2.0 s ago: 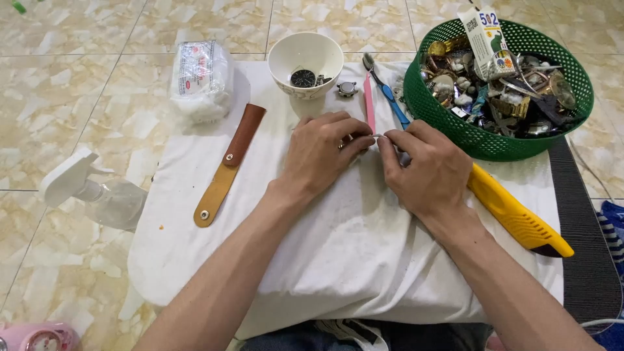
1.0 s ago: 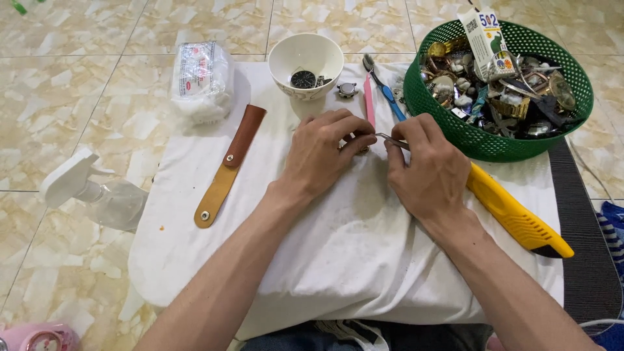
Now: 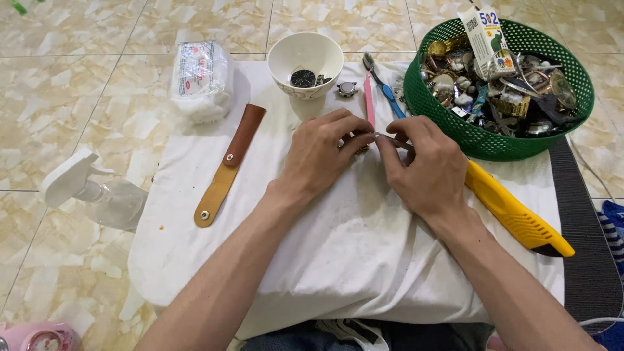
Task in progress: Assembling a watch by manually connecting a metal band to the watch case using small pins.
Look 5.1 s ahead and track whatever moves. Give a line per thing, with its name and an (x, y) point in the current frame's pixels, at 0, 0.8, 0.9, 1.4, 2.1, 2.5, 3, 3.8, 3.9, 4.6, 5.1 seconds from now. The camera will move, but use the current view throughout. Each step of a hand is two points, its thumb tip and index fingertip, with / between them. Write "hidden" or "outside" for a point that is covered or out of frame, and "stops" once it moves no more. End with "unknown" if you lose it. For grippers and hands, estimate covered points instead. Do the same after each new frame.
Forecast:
metal tweezers: (400, 144) (409, 145) (409, 145) (414, 145) (398, 146) (398, 149) (400, 147) (401, 147) (400, 147) (390, 138) (390, 139)
left hand: (371, 136)/(371, 131) (372, 138)/(373, 132) (371, 137)/(374, 133) (373, 136)/(375, 131) (366, 151)/(360, 142) (372, 151)/(362, 141) (372, 148)/(359, 141) (371, 147)/(367, 140) (371, 147)/(366, 142) (374, 146)/(369, 138) (372, 147)/(371, 141)
right hand: (382, 134)/(390, 131) (391, 134)/(386, 133) (391, 133)/(386, 132) (389, 134)/(385, 132) (383, 139)/(384, 140) (379, 141)/(382, 142) (386, 139)/(387, 142) (387, 138)/(388, 141) (386, 136)/(387, 140) (396, 135)/(396, 139) (394, 134)/(398, 139)

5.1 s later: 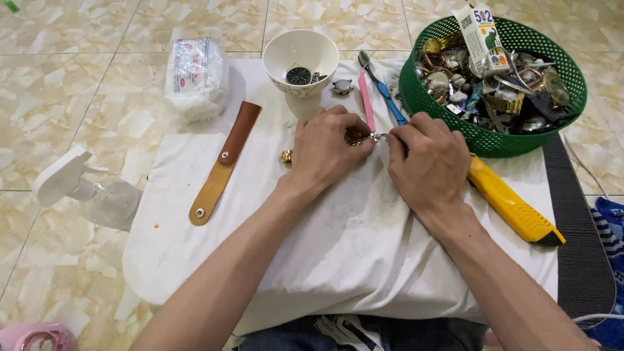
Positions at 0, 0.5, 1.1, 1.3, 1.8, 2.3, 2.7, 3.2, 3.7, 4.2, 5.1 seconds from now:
gold watch with metal link band: (355, 141) (355, 141) (354, 142) (354, 143) (356, 144) (354, 128) (338, 164) stops
metal tweezers: (387, 136) (385, 136) (383, 136) (387, 133) (387, 135) (387, 126) stops
left hand: (369, 144)/(368, 137) (370, 142)/(367, 135) (370, 144)/(367, 137) (368, 144)/(367, 137) (371, 149)/(365, 136) (363, 136)/(359, 130) (368, 121)/(371, 119) (366, 126)/(374, 124) (368, 129)/(376, 128) stops

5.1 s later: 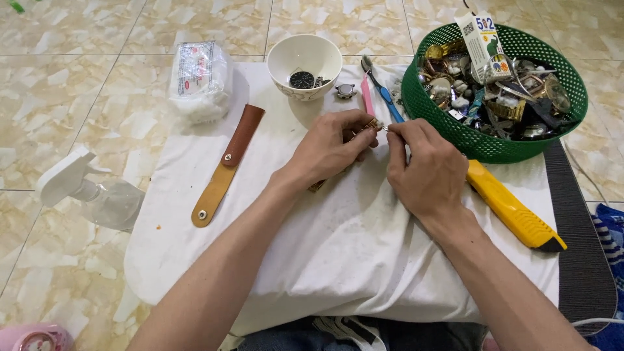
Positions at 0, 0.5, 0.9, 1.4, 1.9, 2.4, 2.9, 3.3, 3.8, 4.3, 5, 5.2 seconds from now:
metal tweezers: (388, 129) (389, 128) (387, 129) (387, 133) (403, 141) (406, 142) (406, 145) (407, 144) (404, 143) (407, 144) (399, 144) (387, 135)

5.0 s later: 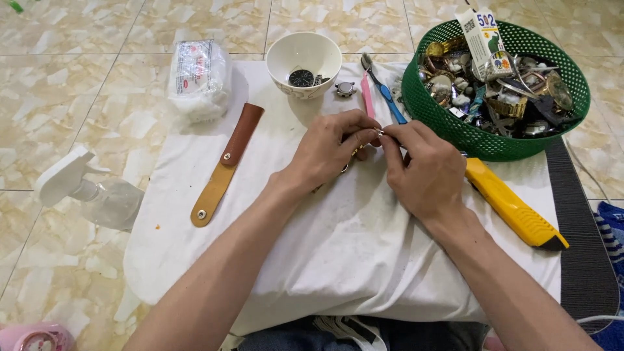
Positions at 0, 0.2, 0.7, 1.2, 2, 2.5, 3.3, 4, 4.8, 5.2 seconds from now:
metal tweezers: (400, 143) (387, 134) (389, 134) (411, 144) stops
right hand: (386, 135)/(384, 132) (388, 134)/(388, 134) (390, 132)/(391, 133) (394, 133)/(390, 131) (389, 150)/(382, 150) (389, 142)/(383, 141) (394, 140)/(385, 136) (393, 142)/(382, 135) (391, 142)/(382, 142) (393, 139)/(387, 138)

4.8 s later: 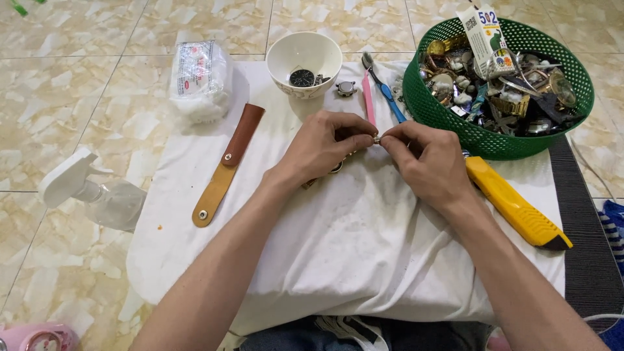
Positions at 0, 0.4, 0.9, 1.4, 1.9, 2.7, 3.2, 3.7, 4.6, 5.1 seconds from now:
right hand: (391, 141)/(383, 141) (393, 138)/(387, 137) (390, 140)/(383, 139) (395, 142)/(390, 142) (403, 136)/(398, 135) (404, 137)/(398, 137) (392, 144)/(389, 143) stops

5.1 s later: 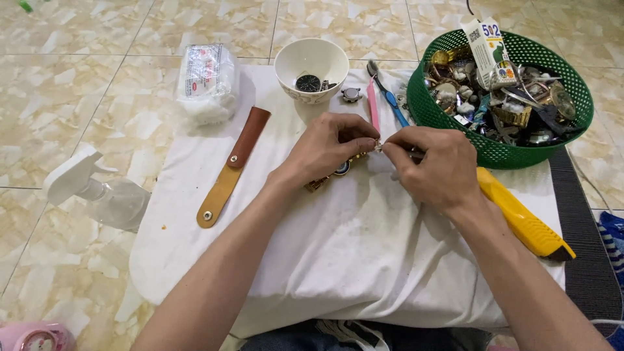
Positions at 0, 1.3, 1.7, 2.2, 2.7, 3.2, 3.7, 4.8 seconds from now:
metal tweezers: (414, 154) (425, 142) (419, 146) (423, 147) (423, 146) (417, 150) (418, 154) (405, 145)
left hand: (374, 145)/(376, 138) (377, 143)/(380, 136) (374, 143)/(380, 142) (375, 146)/(378, 150) (374, 146)/(379, 153) (373, 145)/(379, 149) (375, 145)/(380, 147) (376, 144)/(381, 143)
right hand: (395, 142)/(388, 144) (408, 132)/(404, 133) (394, 138)/(392, 138) (403, 133)/(398, 135) (400, 132)/(399, 134) (397, 138)/(391, 139) (394, 137)/(390, 138) (391, 138)/(391, 139)

